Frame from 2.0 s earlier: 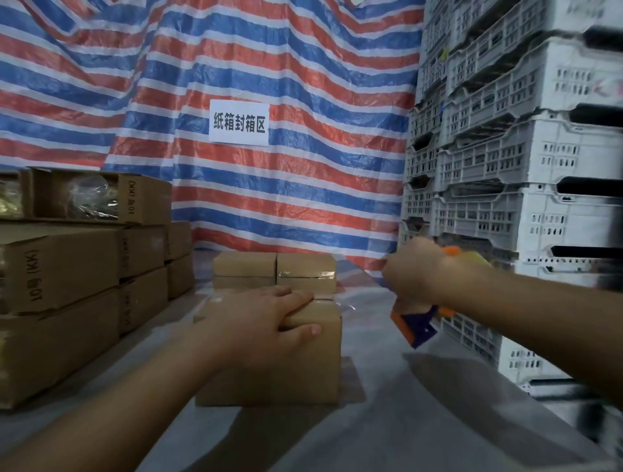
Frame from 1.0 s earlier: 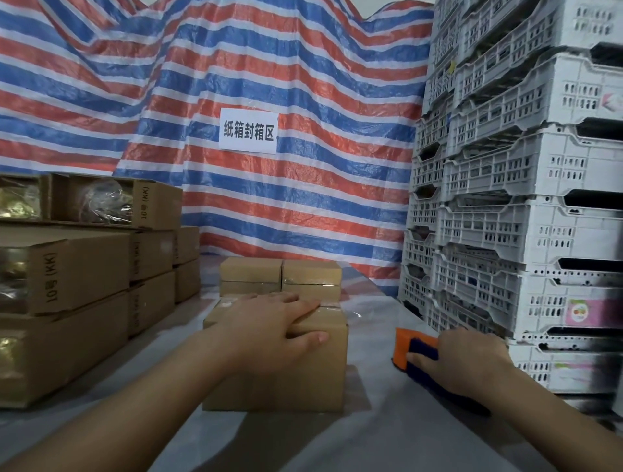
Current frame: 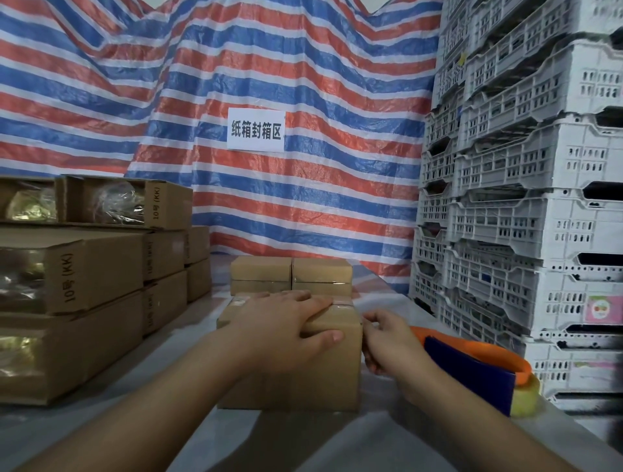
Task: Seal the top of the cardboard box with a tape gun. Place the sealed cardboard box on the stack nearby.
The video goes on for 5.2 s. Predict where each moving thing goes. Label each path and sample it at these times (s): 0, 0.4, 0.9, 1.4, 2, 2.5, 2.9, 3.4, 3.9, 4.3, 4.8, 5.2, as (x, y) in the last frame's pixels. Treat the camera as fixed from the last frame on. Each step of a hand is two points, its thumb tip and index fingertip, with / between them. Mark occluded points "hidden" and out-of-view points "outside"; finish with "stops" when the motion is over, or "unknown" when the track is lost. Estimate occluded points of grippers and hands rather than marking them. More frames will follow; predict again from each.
small cardboard box: (291, 354) (291, 355) (290, 355) (287, 352) (299, 322) (368, 309) (397, 291) (388, 278) stops
left hand: (340, 330)/(335, 295) (341, 330)/(334, 294) (336, 312)/(317, 263) (245, 320)/(233, 290) (266, 284)/(269, 294) (325, 278)/(329, 291) (369, 262)/(360, 262) (372, 261)/(360, 260) (366, 285)/(361, 266) (358, 288)/(363, 272) (359, 288)/(365, 267) (353, 284)/(363, 263)
right hand: (356, 315)/(349, 321) (385, 278)/(363, 285) (364, 300)/(338, 332) (332, 324)/(340, 295) (338, 288)/(341, 303) (392, 286)/(401, 301) (413, 278)/(414, 289) (400, 260)/(399, 266) (397, 264)/(403, 265) stops

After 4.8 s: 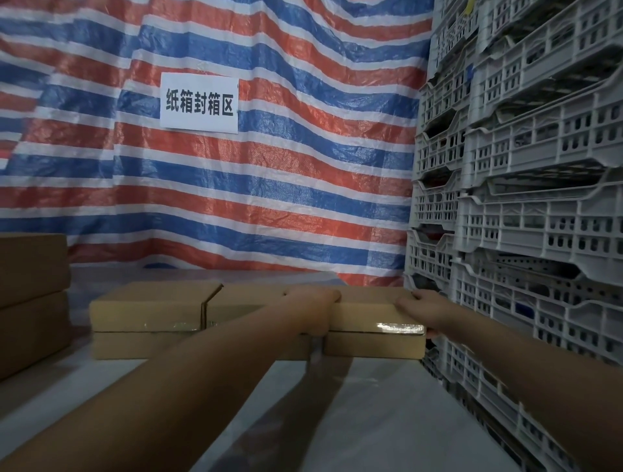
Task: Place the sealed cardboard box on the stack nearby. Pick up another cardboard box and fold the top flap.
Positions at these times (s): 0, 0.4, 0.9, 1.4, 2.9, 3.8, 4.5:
small cardboard box: (374, 322) (373, 323) (352, 325) (342, 326) (331, 349) stops
small cardboard box: outside outside outside outside outside outside (71, 207)
left hand: (324, 341)/(337, 299) (316, 330)/(334, 293) (311, 296)/(316, 297) (303, 341)/(301, 283) unknown
right hand: (395, 296)/(402, 297) (392, 297)/(401, 298) (375, 300)/(378, 305) (359, 287)/(369, 292) unknown

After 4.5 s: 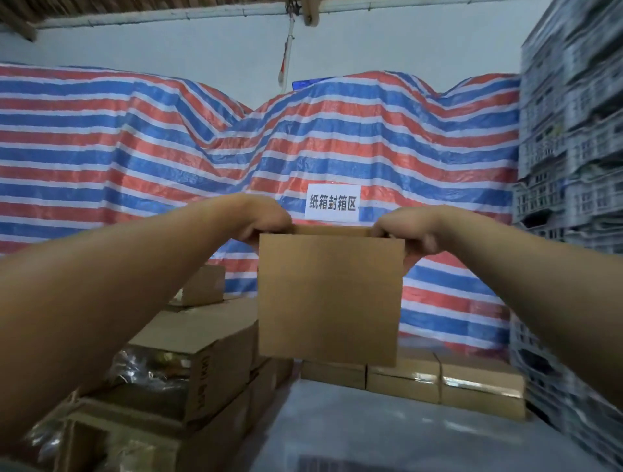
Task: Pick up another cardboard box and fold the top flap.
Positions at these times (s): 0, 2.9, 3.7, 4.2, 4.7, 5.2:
small cardboard box: (330, 295) outside outside outside outside outside
left hand: (286, 231)/(287, 242) (394, 415)/(415, 434) (418, 415)/(411, 409) (412, 427)/(413, 431) (407, 423)/(377, 357) (403, 410)/(414, 414)
right hand: (377, 244)/(370, 258) (521, 417)/(501, 445) (504, 440)/(511, 471) (515, 417)/(476, 419) (504, 450)/(491, 393) (510, 441)/(483, 431)

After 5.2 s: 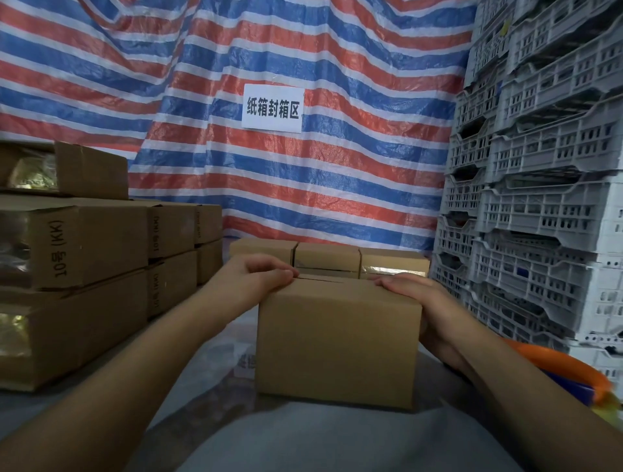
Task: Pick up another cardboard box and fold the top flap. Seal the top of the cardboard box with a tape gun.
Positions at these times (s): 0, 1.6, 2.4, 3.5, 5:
orange and blue tape gun: (565, 380) (494, 340) (354, 219) (352, 233) (321, 252)
left hand: (293, 267)/(303, 271) (351, 281)/(356, 269) (292, 190)/(319, 225) (255, 241)/(262, 248) (278, 280)/(279, 313)
right hand: (383, 281)/(367, 281) (465, 322)/(492, 344) (349, 179)/(357, 224) (327, 207)/(337, 232) (307, 225)/(298, 227)

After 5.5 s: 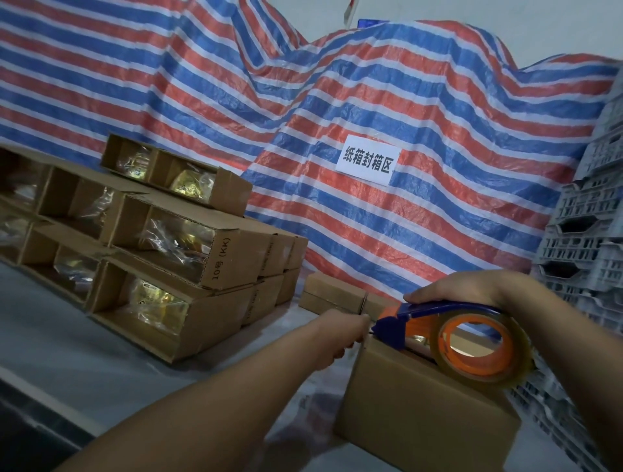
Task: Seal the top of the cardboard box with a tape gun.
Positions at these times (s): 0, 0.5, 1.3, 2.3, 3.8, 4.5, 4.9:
orange and blue tape gun: (459, 339) (460, 339) (552, 379) outside outside stops
small cardboard box: (426, 409) (427, 413) (429, 418) (428, 415) (418, 411) (429, 412) (412, 403)
left hand: (366, 312)/(363, 331) (376, 320)/(368, 348) (374, 326)/(367, 347) (466, 400)/(444, 348) (524, 439)/(519, 391) (486, 380)/(474, 300) (392, 348)/(383, 333)
right hand: (407, 299)/(407, 307) (407, 300)/(401, 297) (482, 324)/(500, 349) (542, 363)/(560, 394) (577, 389)/(570, 437) (504, 384)/(491, 378) (455, 402)/(467, 387)

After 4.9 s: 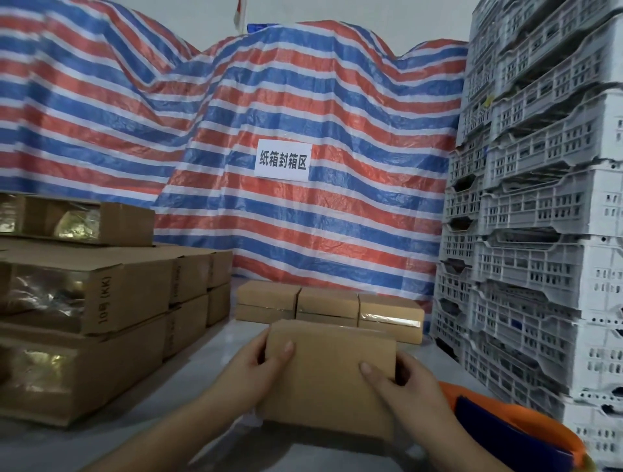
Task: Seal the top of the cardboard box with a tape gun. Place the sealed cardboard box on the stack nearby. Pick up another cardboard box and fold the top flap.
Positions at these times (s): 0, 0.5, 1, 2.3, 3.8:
small cardboard box: (328, 380) (286, 354) (259, 324) (252, 304) (252, 304)
small cardboard box: (86, 221) (86, 221) (86, 221) (86, 221) (108, 179)
left hand: (294, 337)/(291, 325) (253, 318)/(253, 325) (214, 288)/(221, 307) (189, 208)/(208, 261) (76, 141)/(67, 137)
right hand: (358, 367)/(370, 350) (323, 329)/(318, 351) (284, 299)/(289, 313) (259, 272)/(253, 297) (138, 159)/(132, 165)

